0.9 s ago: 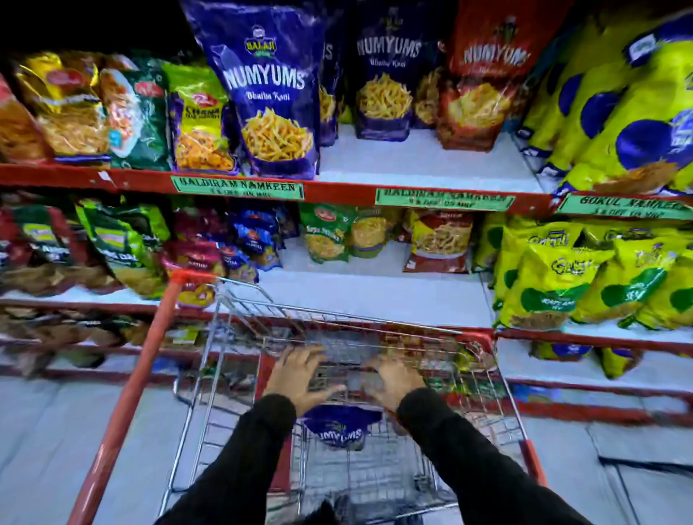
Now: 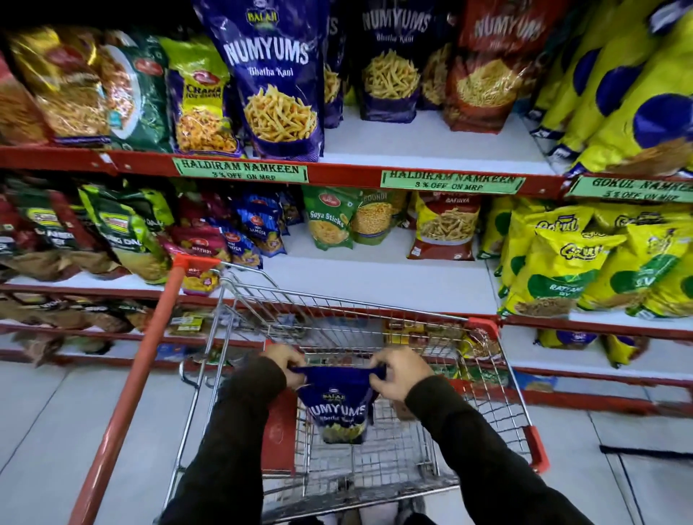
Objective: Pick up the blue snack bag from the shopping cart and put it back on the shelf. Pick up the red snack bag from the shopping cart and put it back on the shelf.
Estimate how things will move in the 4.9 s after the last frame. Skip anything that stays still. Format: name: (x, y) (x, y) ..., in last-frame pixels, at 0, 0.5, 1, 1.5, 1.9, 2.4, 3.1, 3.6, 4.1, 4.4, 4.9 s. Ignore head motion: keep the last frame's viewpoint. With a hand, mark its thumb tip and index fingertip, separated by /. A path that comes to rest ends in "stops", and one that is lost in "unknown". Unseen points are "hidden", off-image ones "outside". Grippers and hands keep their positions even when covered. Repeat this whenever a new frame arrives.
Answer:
blue Numyums snack bag: (339, 403) (350, 314) (419, 115) (418, 82) (409, 62) (401, 58) (398, 72) (393, 72) (390, 78) stops
red Numyums snack bag: (404, 410) (404, 410) (404, 410) (404, 410) (404, 410) (404, 410) (404, 410) (404, 410) (404, 410) (404, 410) (433, 391)
left hand: (299, 382)/(299, 378) (312, 265)/(309, 262) outside outside outside (385, 12)/(341, 10) (358, 74)/(352, 83) (356, 83)/(352, 87) (377, 179)/(379, 166) (420, 306)/(423, 308) (398, 394)/(395, 390)
right hand: (372, 377)/(371, 376) (402, 267)/(401, 264) outside outside outside (447, 27)/(455, 26) (444, 88)/(428, 96) (436, 102)/(421, 112) (443, 189)/(436, 185) (461, 318)/(453, 310) (468, 388)/(460, 381)

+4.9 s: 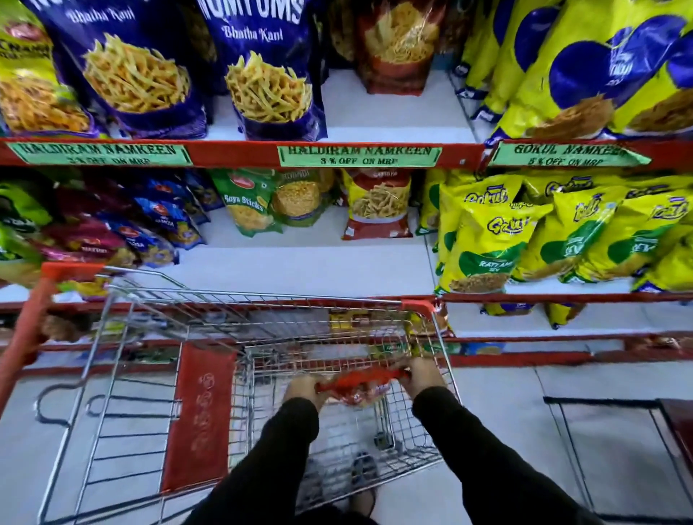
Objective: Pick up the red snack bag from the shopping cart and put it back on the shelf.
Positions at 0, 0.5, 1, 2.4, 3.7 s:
red Numyums snack bag: (362, 385) (378, 373) (438, 232) outside outside
left hand: (327, 391)/(326, 386) (333, 333)/(324, 336) (349, 147)/(330, 159) outside (397, 80)/(379, 65)
right hand: (400, 377)/(392, 370) (418, 327)/(419, 319) (475, 145)/(477, 150) outside (462, 79)/(474, 66)

